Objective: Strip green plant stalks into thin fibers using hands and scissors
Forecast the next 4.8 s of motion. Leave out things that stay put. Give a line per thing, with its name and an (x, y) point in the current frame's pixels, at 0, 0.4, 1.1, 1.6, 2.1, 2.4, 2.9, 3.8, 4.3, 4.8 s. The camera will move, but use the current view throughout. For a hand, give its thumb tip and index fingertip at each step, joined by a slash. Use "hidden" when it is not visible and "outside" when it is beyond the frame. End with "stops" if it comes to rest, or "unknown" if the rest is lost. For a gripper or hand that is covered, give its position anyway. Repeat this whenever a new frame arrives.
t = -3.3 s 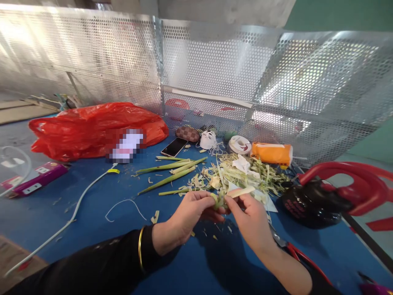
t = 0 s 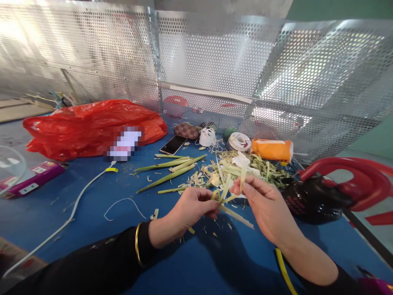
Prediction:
folded green leaf strip: (220, 201) (218, 197) (219, 197) (223, 211) (228, 226) (228, 222) (219, 202) (210, 188) (208, 192) (216, 202)
left hand: (223, 204)/(220, 208) (219, 200)/(219, 202) (224, 204)/(219, 197) (222, 221)/(226, 225) (227, 237)/(225, 242) (233, 234)/(226, 234) (229, 209)/(221, 213) (218, 191)/(214, 200) (217, 189)/(216, 195) (224, 211)/(223, 209)
right hand: (240, 185)/(237, 190) (233, 198)/(239, 210) (229, 196)/(234, 207) (222, 203)/(222, 209) (231, 188)/(233, 201) (230, 189)/(229, 199) (228, 187)/(232, 204) (214, 210)/(210, 208) (206, 235)/(216, 244) (228, 195)/(226, 204)

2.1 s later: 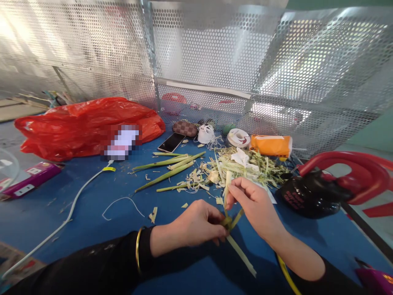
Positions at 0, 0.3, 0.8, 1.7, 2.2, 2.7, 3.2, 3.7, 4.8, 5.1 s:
folded green leaf strip: (227, 222) (226, 219) (218, 198) (208, 185) (206, 189) (214, 199) (217, 203) (216, 203) (223, 215) (224, 216)
left hand: (226, 234)/(224, 239) (231, 230)/(225, 231) (227, 206)/(219, 210) (216, 188)/(212, 197) (216, 186)/(214, 192) (222, 208)/(222, 206) (226, 207)/(220, 219) (223, 206)/(220, 217) (231, 229)/(227, 236) (232, 231)/(225, 243)
right hand: (230, 184)/(232, 198) (228, 186)/(227, 196) (226, 184)/(230, 200) (213, 207)/(209, 205) (204, 232)/(215, 241) (226, 192)/(224, 200) (221, 195)/(226, 203) (230, 184)/(232, 178) (221, 200)/(226, 209) (221, 199)/(226, 208)

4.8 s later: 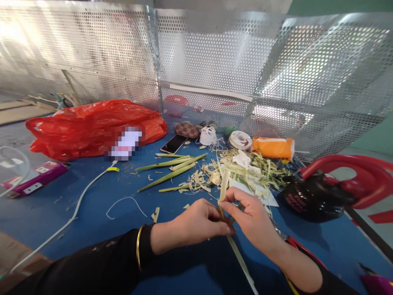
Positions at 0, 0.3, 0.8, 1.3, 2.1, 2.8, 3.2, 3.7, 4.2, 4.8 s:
folded green leaf strip: (225, 216) (225, 217) (224, 215) (219, 202) (215, 197) (220, 201) (219, 200) (221, 205) (222, 208) (225, 215)
left hand: (232, 230)/(229, 238) (234, 232)/(226, 244) (234, 221)/(228, 239) (226, 203)/(220, 212) (222, 189)/(221, 205) (225, 199)/(220, 205) (223, 194)/(218, 201) (227, 202)/(222, 211) (229, 210)/(224, 218) (230, 214)/(228, 225)
right hand: (223, 202)/(228, 210) (223, 200)/(227, 209) (223, 197)/(225, 203) (223, 210)/(234, 222) (233, 209)/(243, 219) (223, 206)/(232, 218) (222, 205)/(229, 218) (222, 194)/(228, 205) (223, 193)/(230, 205) (221, 197)/(222, 207)

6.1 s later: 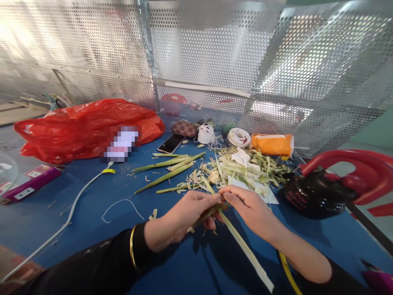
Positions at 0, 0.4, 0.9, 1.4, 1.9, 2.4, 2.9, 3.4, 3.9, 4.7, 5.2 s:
folded green leaf strip: (218, 207) (219, 205) (215, 193) (215, 194) (217, 198) (218, 206) (220, 207) (222, 213) (224, 222) (218, 194) (216, 194)
left hand: (225, 196)/(223, 217) (224, 207)/(218, 212) (215, 191)/(215, 197) (218, 194)/(215, 200) (213, 194)/(225, 200) (222, 203)/(223, 208) (223, 206)/(223, 211) (226, 211)/(225, 220) (231, 222)/(230, 232) (220, 199)/(228, 200) (219, 198)/(223, 199)
right hand: (223, 194)/(221, 202) (227, 195)/(229, 203) (220, 200)/(217, 196) (221, 199)/(222, 211) (225, 189)/(219, 196) (223, 194)/(225, 202) (224, 193)/(227, 201) (229, 192)/(244, 209) (221, 199)/(221, 206) (209, 207)/(205, 203) (211, 210)/(213, 221)

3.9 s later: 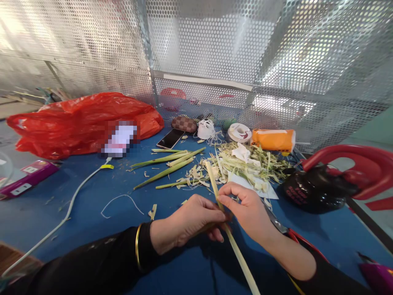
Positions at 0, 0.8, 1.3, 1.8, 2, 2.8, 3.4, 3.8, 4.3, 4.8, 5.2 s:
folded green leaf strip: (223, 217) (217, 189) (216, 189) (212, 185) (210, 186) (210, 186) (221, 210) (219, 215) (205, 193) (207, 196) (211, 198)
left hand: (230, 216)/(229, 226) (220, 194)/(228, 195) (219, 193)/(222, 194) (216, 184)/(217, 185) (215, 184)/(215, 185) (210, 180)/(209, 179) (224, 208)/(225, 212) (223, 214)/(221, 224) (210, 186)/(212, 192) (214, 193)/(212, 197) (218, 193)/(215, 199)
right hand: (220, 194)/(220, 201) (208, 202)/(204, 198) (210, 205)/(212, 216) (223, 193)/(221, 203) (225, 200)/(226, 216) (225, 199)/(225, 215) (241, 188)/(236, 187) (227, 198)/(224, 200) (216, 229)/(203, 218) (211, 223)/(198, 216) (220, 206)/(214, 209)

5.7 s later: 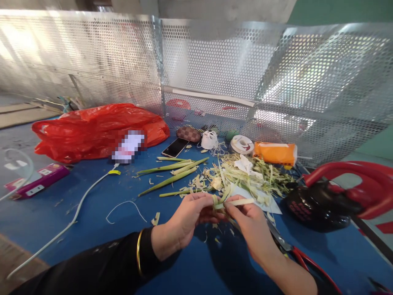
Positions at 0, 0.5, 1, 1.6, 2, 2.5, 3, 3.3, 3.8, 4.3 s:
left hand: (217, 202)/(222, 204) (224, 203)/(222, 204) (218, 199)/(213, 198) (215, 203)/(212, 201) (222, 205)/(219, 204) (226, 214)/(229, 210) (229, 212)/(226, 208) (222, 203)/(222, 201) (223, 206)/(218, 200) (220, 204)/(216, 200)
right hand: (224, 201)/(226, 209) (224, 201)/(225, 211) (228, 217)/(213, 209) (231, 213)/(220, 205) (228, 216)/(218, 215) (228, 205)/(227, 210) (227, 202)/(232, 212) (230, 204)/(228, 202) (233, 211)/(228, 212) (233, 206)/(239, 221)

